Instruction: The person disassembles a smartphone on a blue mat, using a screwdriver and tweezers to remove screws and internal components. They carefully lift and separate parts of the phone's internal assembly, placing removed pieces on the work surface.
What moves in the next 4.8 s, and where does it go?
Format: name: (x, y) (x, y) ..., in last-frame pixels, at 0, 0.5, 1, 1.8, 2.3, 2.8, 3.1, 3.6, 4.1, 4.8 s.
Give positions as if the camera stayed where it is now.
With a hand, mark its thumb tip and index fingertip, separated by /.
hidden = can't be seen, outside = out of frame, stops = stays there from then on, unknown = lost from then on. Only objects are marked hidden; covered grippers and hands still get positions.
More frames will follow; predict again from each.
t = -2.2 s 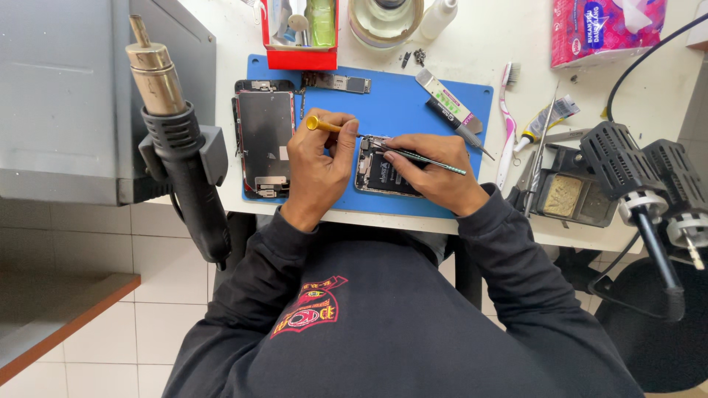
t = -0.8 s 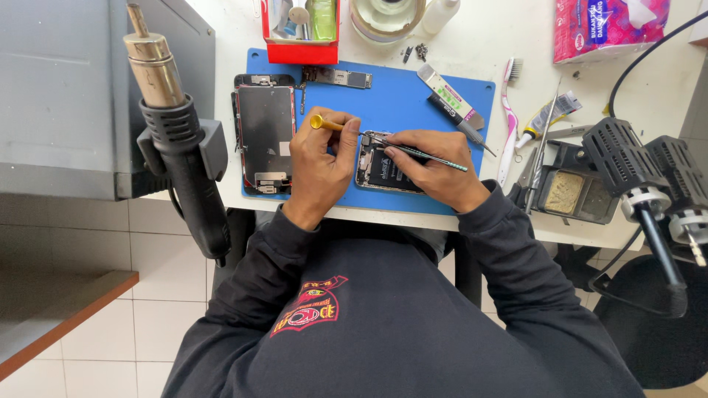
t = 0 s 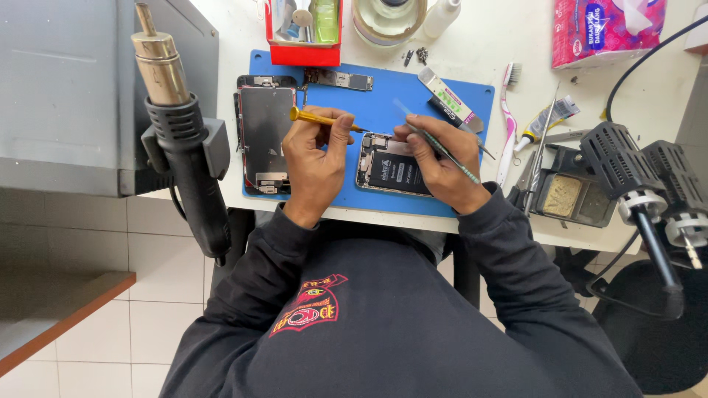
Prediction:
gold precision screwdriver: (325, 121) (338, 120) (340, 121) (324, 120) (317, 116) (376, 111) (409, 108) (410, 137) (405, 138) (401, 137)
teal metal tweezers: (439, 147) (421, 138) (419, 142) (433, 148) (382, 101) (362, 102) stops
left hand: (344, 114)/(350, 122) (360, 115)/(364, 123) (365, 117)/(365, 124) (342, 114)/(343, 102) (341, 128)/(336, 96) (383, 138)/(371, 122) (385, 136)/(370, 105) (365, 162)/(362, 130) stops
right hand: (413, 134)/(407, 121) (387, 135)/(389, 120) (382, 134)/(387, 119) (405, 139)/(401, 127) (385, 109)/(411, 108) (394, 114)/(375, 86) (405, 102)/(390, 102) (383, 136)/(384, 141) (377, 136)/(379, 143) (374, 135)/(375, 142)

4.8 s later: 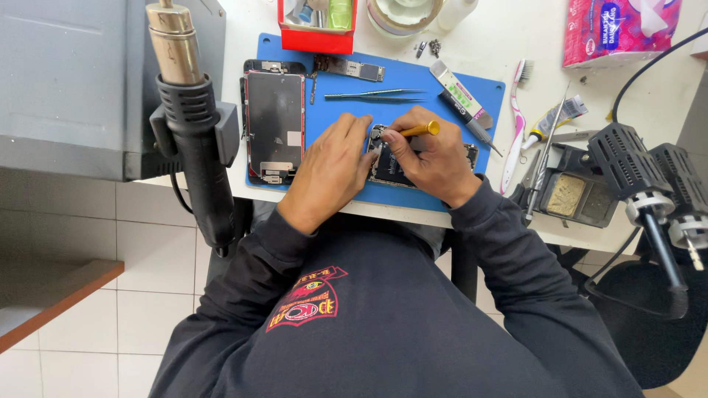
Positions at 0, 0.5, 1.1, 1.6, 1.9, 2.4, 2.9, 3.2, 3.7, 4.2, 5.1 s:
gold precision screwdriver: (414, 132) (385, 127) (376, 130) (386, 134) (382, 130) (390, 126) hidden hidden hidden hidden hidden
left hand: (370, 153)/(370, 120) (367, 157)/(368, 120) (366, 161)/(367, 125) (370, 155)/(367, 130) (371, 155)/(369, 131) (364, 154)/(369, 130) (366, 151)/(371, 127) (365, 151)/(373, 129) (367, 151)/(368, 138) (370, 153)/(366, 141) (359, 156)/(367, 130)
right hand: (387, 128)/(387, 135) (367, 133)/(380, 94) (371, 141)/(377, 116) (378, 138)/(381, 114) (376, 137)/(375, 113) (388, 127)/(380, 104) (385, 133)/(381, 111) (389, 131)/(386, 103) (384, 136)/(374, 114) (382, 138)/(371, 116) (373, 140)/(361, 116)

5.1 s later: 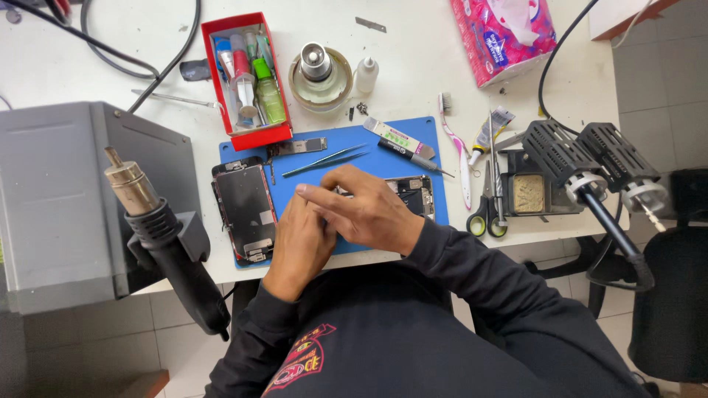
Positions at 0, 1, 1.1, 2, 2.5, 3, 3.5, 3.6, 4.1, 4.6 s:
gold precision screwdriver: hidden hidden hidden (352, 166) (362, 155) (366, 152) (373, 147) (387, 143) (366, 151) (362, 155)
left hand: (327, 215)/(327, 192) (330, 212)/(329, 196) (333, 214)/(330, 194) (332, 207)/(327, 192) (331, 201)/(330, 199) (327, 196)/(330, 200) (334, 183)/(332, 166) (328, 189)/(326, 170) (336, 199)/(325, 199) (332, 205)/(330, 186)
right hand: (318, 205)/(298, 190) (331, 198)/(309, 185) (325, 203)/(305, 183) (349, 170)/(354, 127) (360, 152)/(376, 110) (363, 147)/(380, 110) (367, 146)/(386, 109) (382, 137)/(406, 98) (363, 163)/(358, 124) (356, 166)/(351, 128)

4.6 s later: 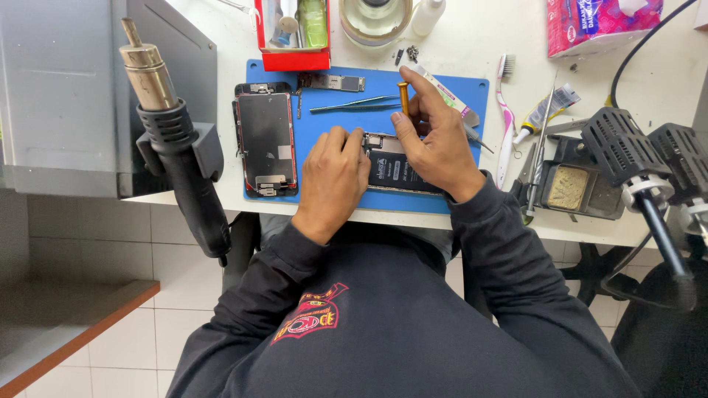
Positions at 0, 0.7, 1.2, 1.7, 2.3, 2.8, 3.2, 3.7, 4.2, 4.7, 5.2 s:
gold precision screwdriver: (405, 103) (396, 109) (384, 136) (375, 141) (371, 142) (374, 139) (371, 137) (390, 130) (387, 132) (378, 138) (380, 137)
small metal bracket: hidden (360, 139) (338, 112) stops
left hand: (358, 153)/(360, 132) (361, 147)/(355, 145) (337, 115)/(337, 112) (344, 147)/(347, 141) (352, 162)/(351, 156) (353, 163)/(352, 154) (354, 163)/(354, 154) (361, 148)/(355, 142) (360, 148)/(356, 148) (355, 155)/(356, 146) (351, 154)/(358, 143)
right hand: (396, 114)/(401, 69) (391, 120)/(390, 76) (376, 143)/(371, 132) (368, 148)/(367, 142) (368, 147)/(368, 138) (369, 146)/(369, 141) (370, 146)/(369, 138) (384, 136)/(379, 135) (383, 136)/(380, 141) (378, 144)/(373, 141) (378, 142)/(367, 137)

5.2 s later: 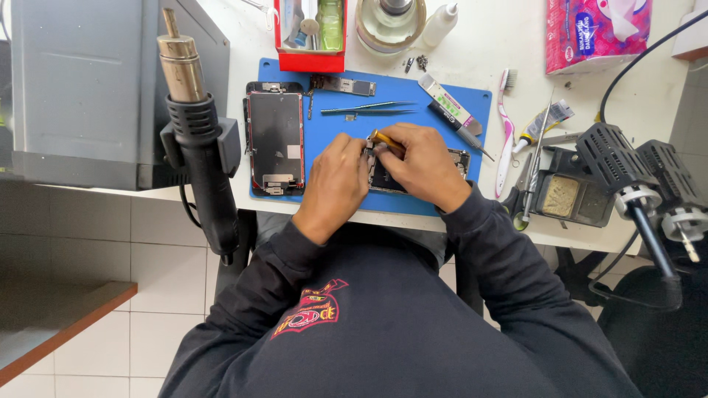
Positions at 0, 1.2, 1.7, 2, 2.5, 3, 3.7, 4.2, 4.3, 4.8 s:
gold precision screwdriver: (387, 142) (392, 142) (405, 150) (404, 151) (400, 145) (404, 152) (405, 104) (358, 91) (346, 92) (394, 101)
small phone camera module: hidden (369, 145) (378, 141) (378, 141) (380, 137) (381, 136) hidden hidden hidden (312, 97)
left hand: (359, 156)/(366, 146) (357, 155)/(363, 146) (380, 153)/(379, 136) (380, 152)/(380, 137) (375, 148)/(380, 127) (372, 147)/(380, 127) (339, 129)/(339, 111) (355, 147)/(351, 129) (354, 150)/(351, 135) (346, 141)/(343, 130)
right hand: (385, 146)/(375, 141) (383, 151)/(379, 145) (390, 141)/(386, 143) (386, 144)/(385, 143) (385, 143)/(387, 131) (386, 145)/(391, 125) (395, 105)/(389, 100) (355, 98)/(356, 92) (343, 100)/(345, 93) (389, 105)/(384, 101)

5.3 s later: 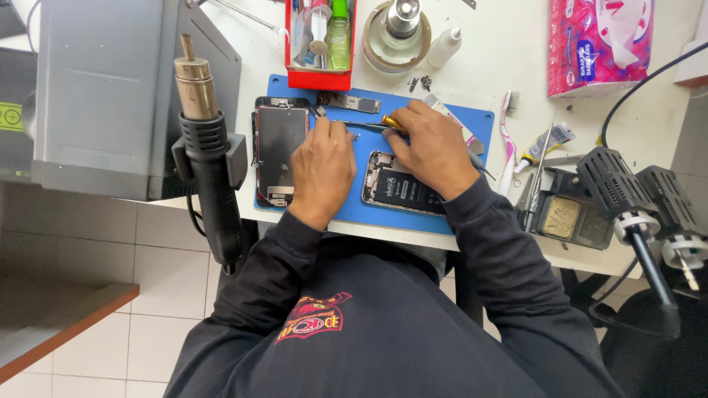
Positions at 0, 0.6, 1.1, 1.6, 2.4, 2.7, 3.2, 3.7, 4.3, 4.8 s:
gold precision screwdriver: (395, 124) (402, 129) (400, 156) (394, 172) (396, 165) (394, 165) (393, 167) (392, 167) (444, 142) (416, 132)
left hand: (348, 134)/(341, 137) (325, 116)/(325, 116) (362, 171)/(365, 161) (364, 183)/(364, 162) (367, 176)/(364, 162) (364, 177)/(364, 162) (368, 174)/(363, 164) (369, 170)/(363, 163) (359, 167)/(355, 163) (383, 209)/(373, 150)
right hand: (391, 135)/(391, 124) (400, 141)/(400, 129) (401, 160)/(393, 155) (394, 176)/(386, 173) (396, 171)/(389, 167) (395, 174)/(388, 169) (396, 176)/(389, 170) (396, 176)/(388, 167) (450, 129)/(428, 118) (427, 114)/(409, 99)

